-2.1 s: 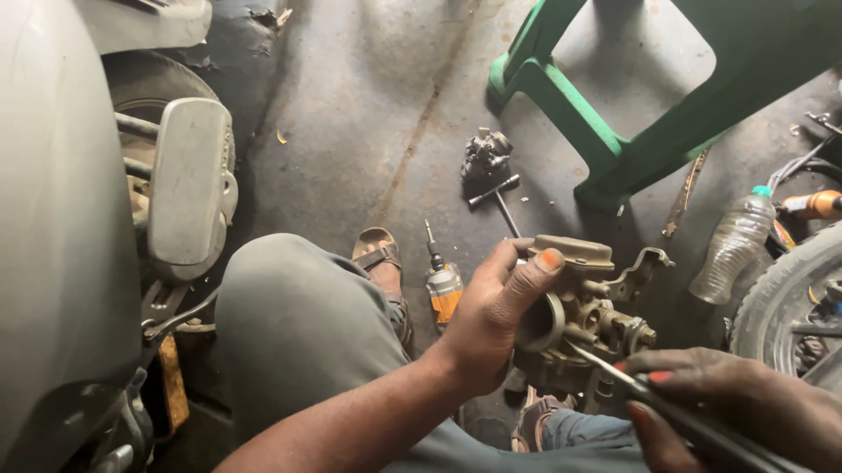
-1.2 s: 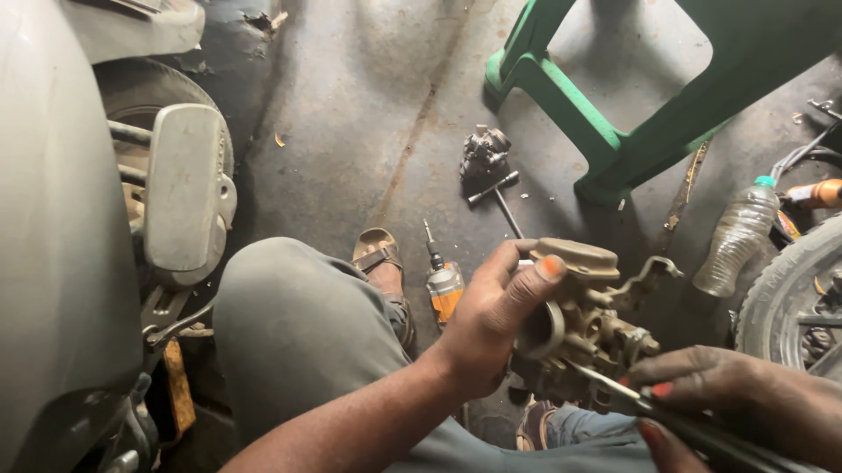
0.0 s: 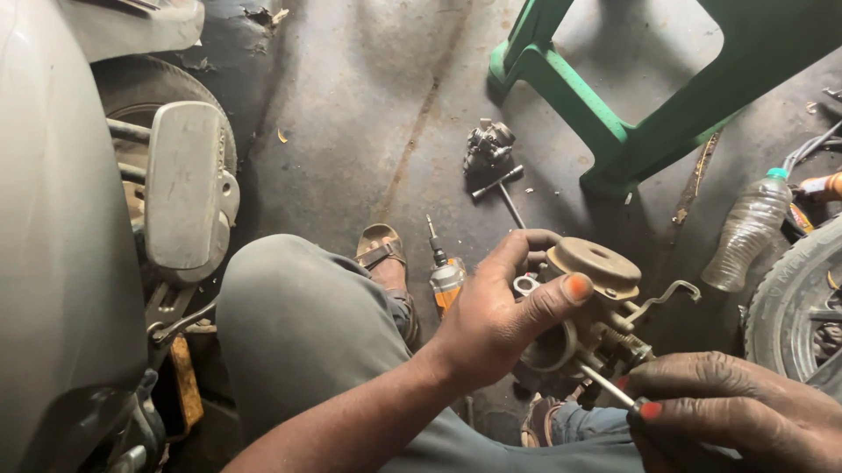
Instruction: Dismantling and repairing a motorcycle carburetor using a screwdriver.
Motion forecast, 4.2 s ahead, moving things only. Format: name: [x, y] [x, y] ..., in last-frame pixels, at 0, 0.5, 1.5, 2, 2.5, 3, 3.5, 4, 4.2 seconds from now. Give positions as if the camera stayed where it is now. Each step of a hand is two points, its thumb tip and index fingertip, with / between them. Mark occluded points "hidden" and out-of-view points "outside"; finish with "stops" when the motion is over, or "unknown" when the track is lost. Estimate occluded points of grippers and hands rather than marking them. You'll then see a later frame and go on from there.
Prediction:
dirty metal carburetor with round cap: [588, 315] [577, 310] [580, 328] [573, 302] [565, 288] [581, 311] [573, 299] [575, 314] [571, 310]
dark-handled screwdriver: [651, 423] [714, 405] [683, 423] [681, 421] [703, 371] [701, 420] [677, 423] [690, 386] [681, 388]
left hand: [577, 281]/[567, 249] [554, 263]/[560, 248] [580, 281]/[563, 263] [569, 268]/[547, 245] [550, 258]/[533, 230] [549, 278]/[548, 239] [547, 250]/[550, 237] [563, 261]/[556, 253] [556, 256]/[555, 256]
right hand: [637, 433]/[649, 403] [683, 404]/[688, 373] [638, 407]/[642, 380] [641, 402]/[626, 392] [667, 372]/[660, 349] [747, 396]/[712, 421] [672, 396]/[639, 391] [639, 377]/[644, 351] [627, 372]/[633, 338]

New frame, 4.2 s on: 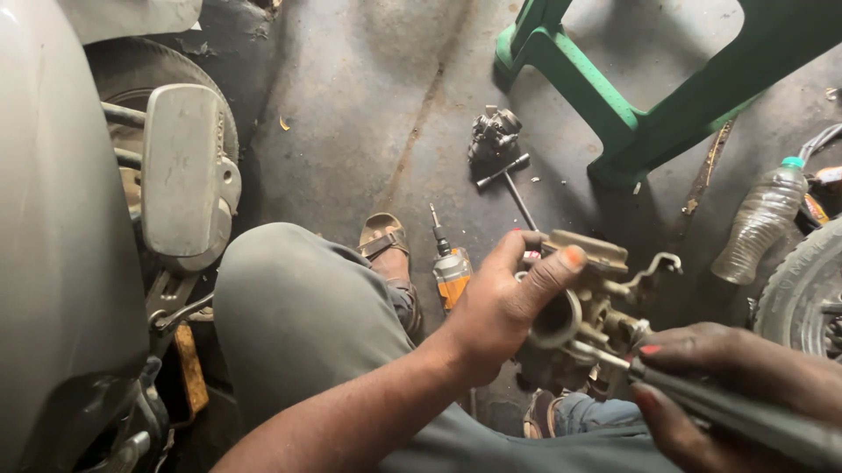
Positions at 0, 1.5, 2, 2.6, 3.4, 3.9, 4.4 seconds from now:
dirty metal carburetor with round cap: [585, 313] [588, 311] [606, 350] [611, 362] [591, 321] [585, 314] [575, 315]
dark-handled screwdriver: [704, 399] [695, 415] [696, 444] [696, 461] [715, 443] [692, 431] [699, 407]
left hand: [570, 256]/[569, 254] [561, 245]/[573, 252] [580, 291]/[594, 276] [589, 322]/[600, 289] [593, 300]/[564, 254] [581, 290]/[563, 254] [578, 282]/[549, 249]

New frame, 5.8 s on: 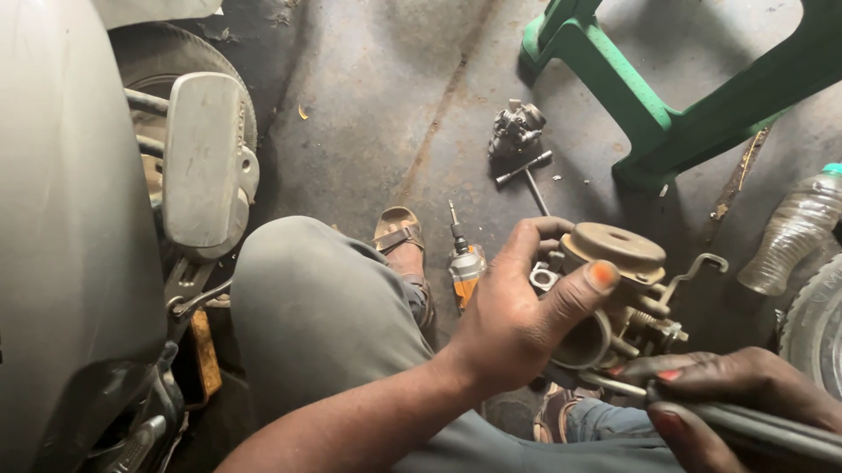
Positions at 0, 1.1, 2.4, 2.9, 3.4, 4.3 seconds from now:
dirty metal carburetor with round cap: [609, 302] [603, 308] [668, 401] [621, 376] [614, 367] [604, 352]
dark-handled screwdriver: [717, 414] [724, 427] hidden hidden outside [658, 455]
left hand: [601, 275]/[577, 237] [611, 278]/[566, 244] [639, 385]/[626, 319] [581, 334]/[596, 293] [577, 320]/[586, 283] [572, 293]/[593, 274]

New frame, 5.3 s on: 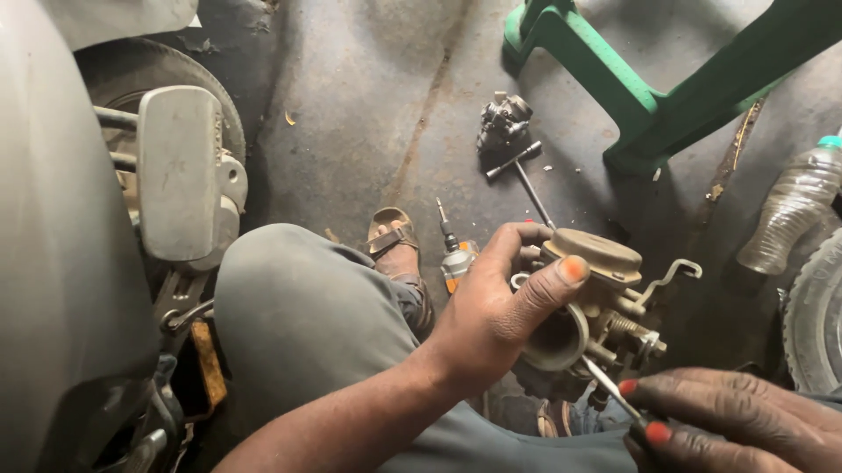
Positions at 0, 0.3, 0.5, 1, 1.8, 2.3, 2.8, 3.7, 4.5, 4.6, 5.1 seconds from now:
dirty metal carburetor with round cap: [592, 319] [590, 313] [593, 325] [589, 319] [589, 318] [588, 311] [601, 334] [597, 336] [586, 317] [589, 315] [601, 330]
dark-handled screwdriver: [647, 431] [657, 432] [656, 441] [654, 422] [647, 429] [689, 428] [664, 447] [661, 441] [645, 428] [652, 424] [665, 452]
left hand: [573, 267]/[561, 243] [571, 265]/[563, 244] [585, 276]/[568, 254] [574, 268]/[567, 253] [570, 268]/[564, 249] [560, 270]/[562, 237] [588, 294]/[578, 248] [582, 289]/[576, 254] [558, 271]/[565, 243] [557, 269]/[561, 238] [570, 298]/[568, 241]
right hand: [659, 452]/[656, 416] [683, 445]/[660, 417] [682, 468]/[663, 433] [673, 434]/[651, 401] [649, 442]/[657, 404] [682, 398]/[632, 389] outside/[678, 441] [685, 449]/[658, 426] [669, 421]/[641, 398] [661, 413]/[633, 396] [672, 446]/[641, 444]

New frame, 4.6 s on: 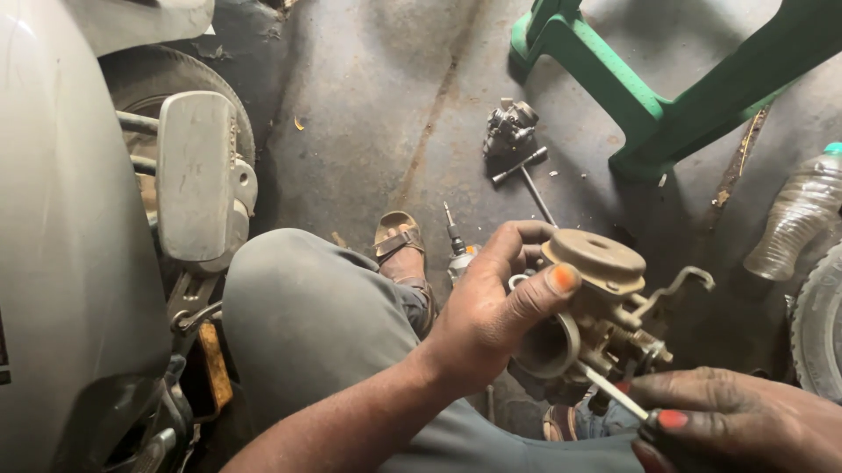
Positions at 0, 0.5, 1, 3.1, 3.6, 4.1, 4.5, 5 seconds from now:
dirty metal carburetor with round cap: [592, 317] [603, 330] [598, 326] [597, 361] [517, 274] [526, 281] [519, 279] [528, 286]
dark-handled screwdriver: [659, 428] [673, 457] [677, 446] hidden hidden hidden [579, 280] [705, 287]
left hand: [558, 271]/[564, 241] [572, 299]/[571, 244] [587, 289]/[568, 248] [539, 310]/[586, 273] [440, 241]/[530, 206] [435, 221]/[524, 193] [421, 231]/[504, 194] [418, 246]/[502, 216]
right hand: [668, 416]/[640, 401] [680, 450]/[649, 449] [695, 430]/[668, 415] unknown

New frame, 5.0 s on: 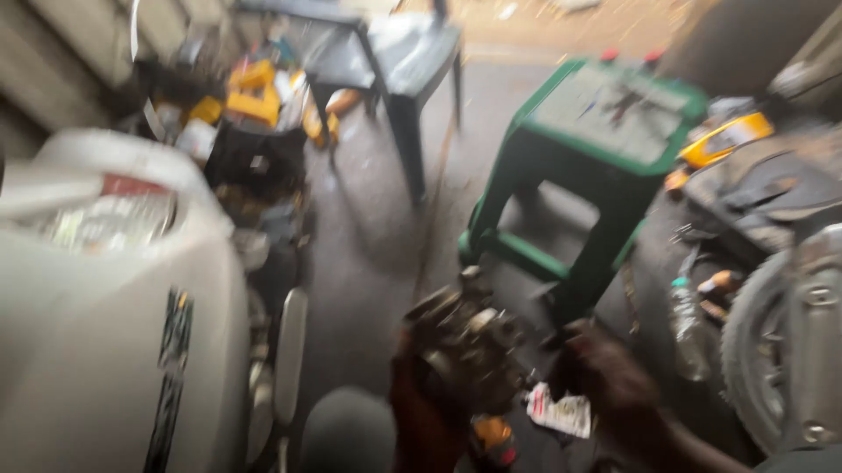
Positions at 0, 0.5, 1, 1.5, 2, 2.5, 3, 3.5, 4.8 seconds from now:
dirty metal carburetor with round cap: [467, 348] [475, 416] [475, 428] [480, 434] [477, 431] [478, 431] [473, 431] [474, 429] [494, 432]
dark-handled screwdriver: [574, 335] [584, 410] outside outside outside [555, 468] outside [553, 459] [579, 463]
left hand: [397, 337]/[442, 311] [420, 389]/[455, 370] [435, 400]/[467, 385] [441, 402]/[474, 389] [440, 399]/[473, 388] [447, 396]/[476, 389] [444, 393]/[476, 390] [444, 393]/[474, 389] [464, 393]/[490, 393]

